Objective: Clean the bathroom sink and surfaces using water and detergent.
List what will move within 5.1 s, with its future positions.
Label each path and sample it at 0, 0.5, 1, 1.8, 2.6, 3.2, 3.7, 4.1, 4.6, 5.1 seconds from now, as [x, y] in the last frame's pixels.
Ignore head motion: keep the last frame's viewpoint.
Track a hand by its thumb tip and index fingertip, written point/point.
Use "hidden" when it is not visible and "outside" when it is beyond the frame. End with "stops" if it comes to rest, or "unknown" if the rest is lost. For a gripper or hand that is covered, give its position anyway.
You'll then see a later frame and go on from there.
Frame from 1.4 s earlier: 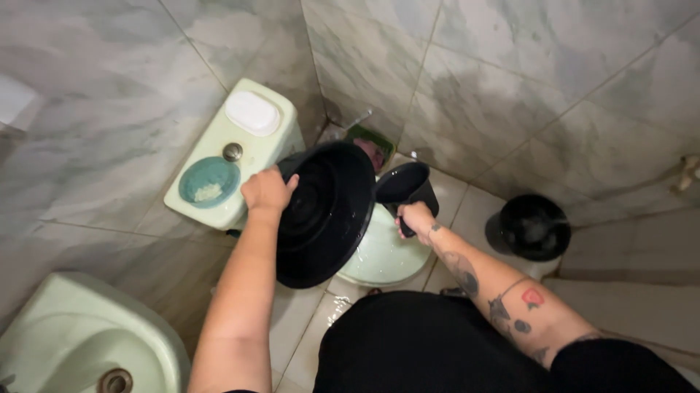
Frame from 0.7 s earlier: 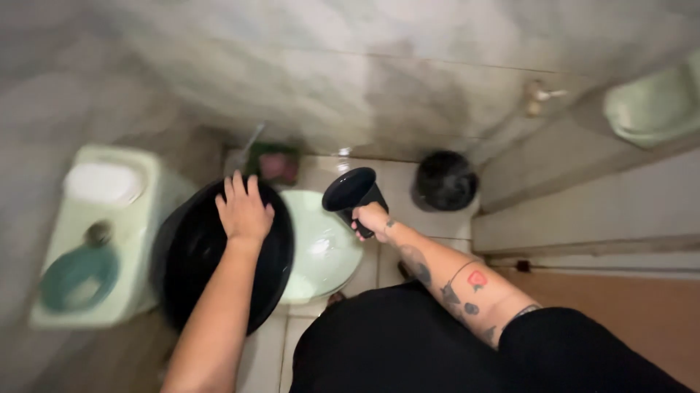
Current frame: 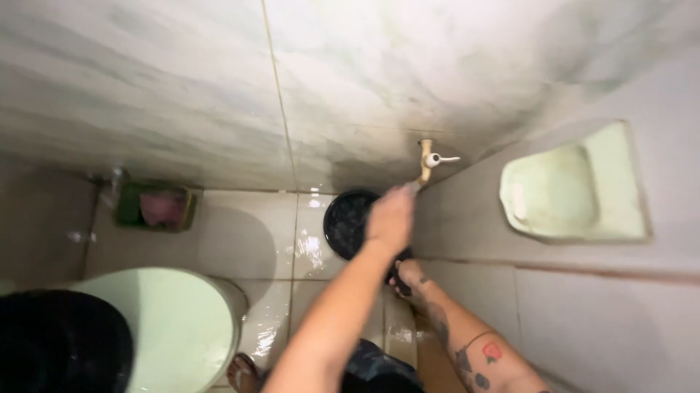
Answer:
black plastic water dipper: [400, 273] [371, 252] [387, 236] [278, 321] outside outside outside outside outside outside
left hand: [403, 213]/[406, 193] [476, 202]/[474, 194] unknown
right hand: [396, 261]/[392, 272] [383, 261]/[395, 267] [396, 253]/[406, 262] [325, 318]/[327, 317] outside outside outside outside outside outside

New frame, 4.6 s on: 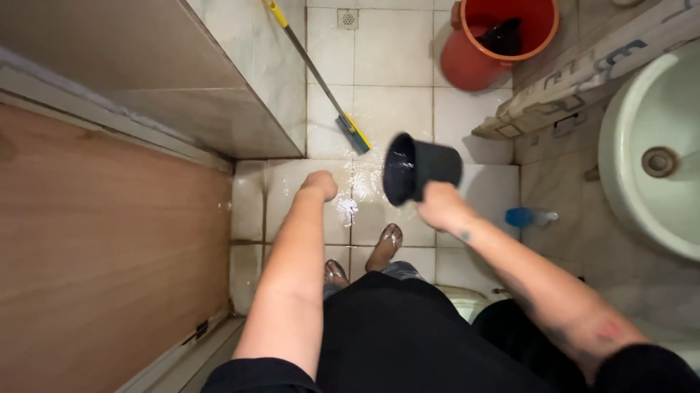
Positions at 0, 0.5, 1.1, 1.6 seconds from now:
black plastic water dipper: [421, 170] [374, 86] [448, 214] [472, 229]
left hand: [328, 185]/[328, 181] [323, 144]/[322, 133] [351, 198]/[354, 191] [363, 194]/[366, 182]
right hand: [425, 204]/[432, 200] [386, 137]/[386, 133] [454, 237]/[451, 239] [461, 247]/[460, 254]

